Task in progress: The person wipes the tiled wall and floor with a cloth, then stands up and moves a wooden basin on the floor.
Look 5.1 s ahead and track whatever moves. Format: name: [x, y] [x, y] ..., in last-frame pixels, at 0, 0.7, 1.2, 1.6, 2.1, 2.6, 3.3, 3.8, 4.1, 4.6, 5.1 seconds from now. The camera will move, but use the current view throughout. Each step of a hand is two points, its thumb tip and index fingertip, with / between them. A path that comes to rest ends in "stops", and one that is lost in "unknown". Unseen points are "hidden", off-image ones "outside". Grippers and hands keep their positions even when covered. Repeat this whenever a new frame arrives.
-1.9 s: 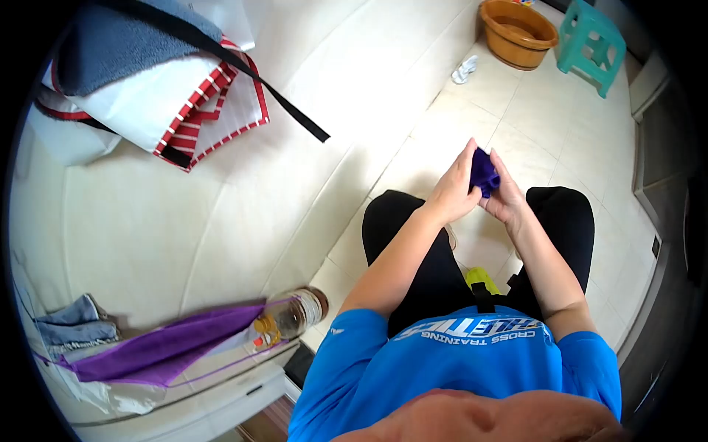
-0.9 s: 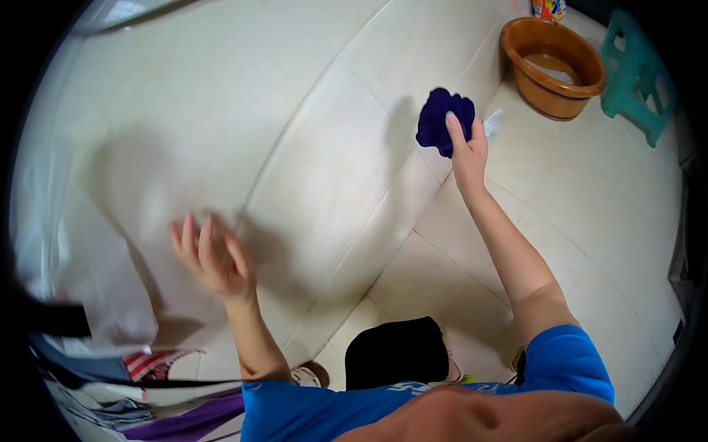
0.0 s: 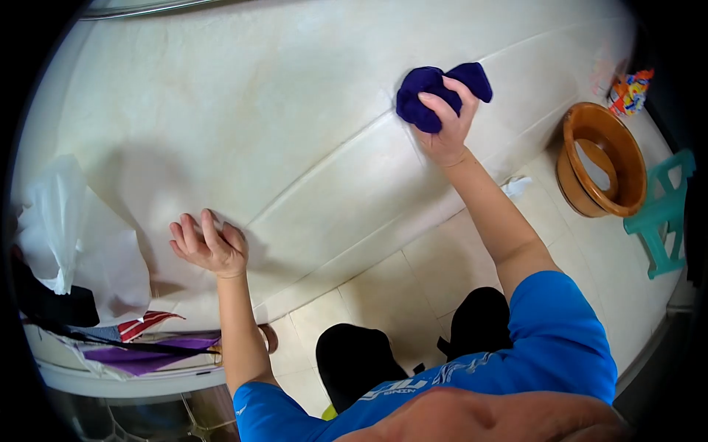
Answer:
dark purple cloth: [440, 95] [240, 183] [134, 148] [318, 194] [218, 189] [383, 169] [362, 158] [453, 163] [316, 252] [380, 208] [435, 196]
left hand: [219, 224]/[203, 207] [224, 225]/[209, 208] [221, 227]/[209, 212] [220, 230]/[209, 216] [231, 259]/[205, 250] [232, 262]/[204, 254] [231, 262]/[205, 254] [246, 254]/[217, 248] [249, 256]/[220, 251] [263, 256]/[237, 255] [262, 258]/[238, 256]
right hand: [411, 107]/[417, 95] [249, 202]/[222, 207] [144, 181]/[104, 180] [320, 210]/[289, 203] [224, 215]/[194, 216] [353, 176]/[372, 158] [334, 185]/[332, 173] [429, 165]/[452, 154] [319, 256]/[315, 242] [373, 217]/[386, 201] [419, 202]/[433, 192]

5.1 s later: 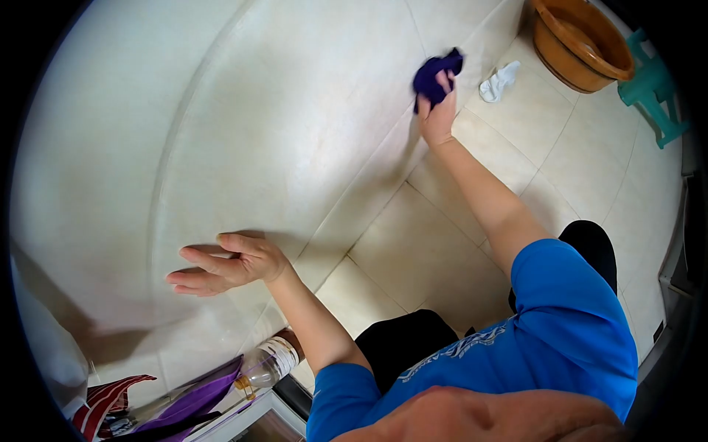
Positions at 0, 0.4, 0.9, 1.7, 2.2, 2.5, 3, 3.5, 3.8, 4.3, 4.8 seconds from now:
dark purple cloth: [436, 78] [356, 195] [363, 164] [398, 155] [401, 153] [422, 117] [445, 134] [438, 138] [427, 153] [426, 142] [418, 166]
right hand: [418, 94]/[431, 74] [358, 202]/[345, 192] [351, 186]/[358, 161] [391, 167]/[402, 142] [390, 168]/[404, 142] [408, 131]/[426, 109] [437, 133]/[450, 128] [435, 136]/[445, 134] [423, 154]/[435, 152] [422, 140]/[432, 140] [411, 168]/[427, 158]

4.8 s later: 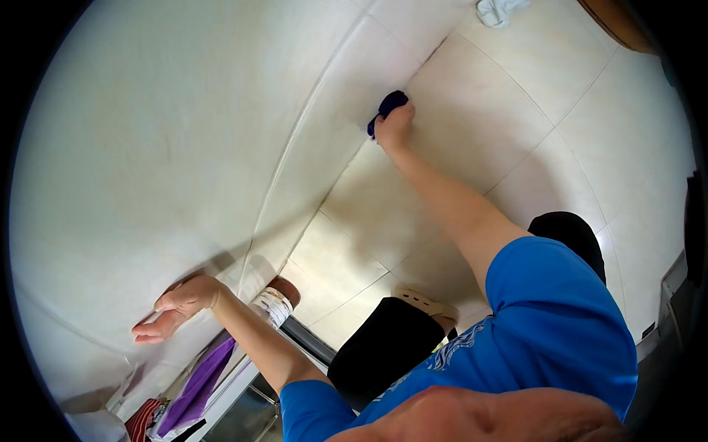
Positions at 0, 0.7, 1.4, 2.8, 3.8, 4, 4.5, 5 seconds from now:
dark purple cloth: [387, 112] [374, 119] [330, 161] [340, 150] [300, 134] [373, 88] [366, 87] [380, 99]
left hand: [154, 306]/[133, 327] [155, 303]/[134, 325] [264, 244]/[258, 238] [252, 240]/[251, 236] [245, 239]/[252, 236] [245, 237]/[252, 234] [244, 237]/[250, 233] [250, 245]/[252, 237]
right hand: [378, 115]/[400, 100] [364, 121]/[383, 103] [319, 165]/[337, 146] [336, 163]/[347, 144] [306, 137]/[321, 108] [360, 92]/[380, 69] [358, 98]/[378, 75] [364, 112]/[386, 85]

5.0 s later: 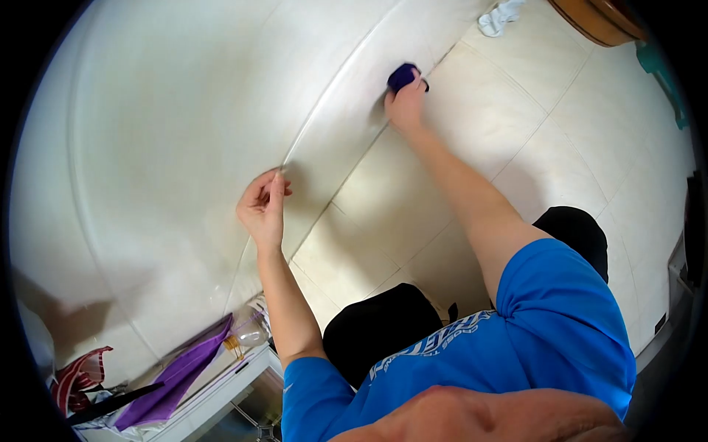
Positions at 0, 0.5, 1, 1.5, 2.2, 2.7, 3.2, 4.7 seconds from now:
dark purple cloth: [405, 82] [347, 161] [365, 150] [351, 226] [317, 221] [290, 178] [213, 142] outside
left hand: [277, 176]/[279, 172] [279, 182]/[280, 177] [283, 181]/[284, 183] [352, 227]/[351, 218] [319, 209]/[312, 211] [286, 178]/[285, 167] [199, 180]/[217, 146] [71, 146]/[39, 137]
right hand: [390, 92]/[411, 70] [337, 163]/[345, 151] [358, 155]/[367, 145] [357, 203]/[357, 195] [435, 185]/[431, 171] [428, 189]/[431, 175] [424, 184]/[431, 174] outside

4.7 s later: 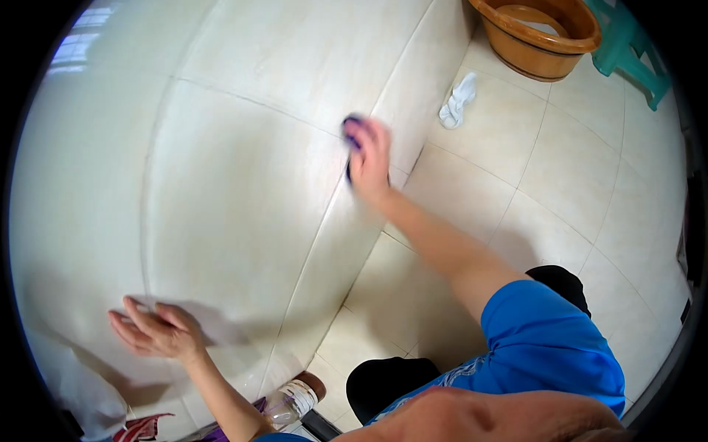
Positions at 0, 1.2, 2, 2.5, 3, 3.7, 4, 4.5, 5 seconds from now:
dark purple cloth: [355, 144] [357, 91] [386, 2] [273, 25] [251, 36] [329, 38] [347, 92] [410, 68] [399, 101]
left hand: [151, 303]/[124, 296] [148, 305]/[118, 297] [152, 310]/[123, 297] [170, 251]/[128, 232] [173, 230]/[126, 209] [174, 229]/[124, 211] [173, 227]/[125, 211] [177, 224]/[123, 209] [180, 223]/[122, 210]
right hand: [357, 148]/[347, 127] [344, 85]/[334, 68] outside [236, 25]/[206, 15] [212, 64]/[188, 63] [298, 46]/[279, 26] [319, 87]/[322, 58] [408, 40]/[415, 30] [393, 76]/[398, 60]

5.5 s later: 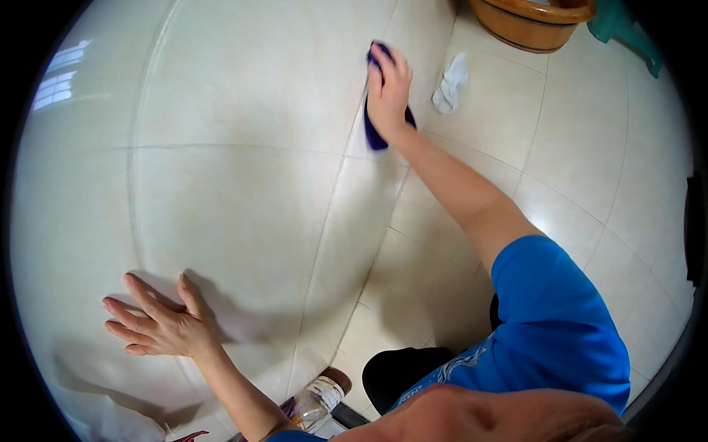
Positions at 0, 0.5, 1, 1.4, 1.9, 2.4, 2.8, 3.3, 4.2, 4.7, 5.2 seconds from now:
dark purple cloth: [384, 102] [381, 91] [360, 110] [361, 128] [377, 133] [347, 149] [375, 84] [397, 34] [264, 186] [390, 81] [423, 170]
right hand: [371, 75]/[373, 56] [370, 58]/[367, 37] [349, 80]/[342, 58] [339, 108]/[337, 85] [353, 133]/[341, 114] [322, 155]/[299, 144] [341, 87]/[330, 64] [365, 7]/outside [222, 233]/[199, 242] [358, 62]/[360, 40] [408, 146]/[418, 122]

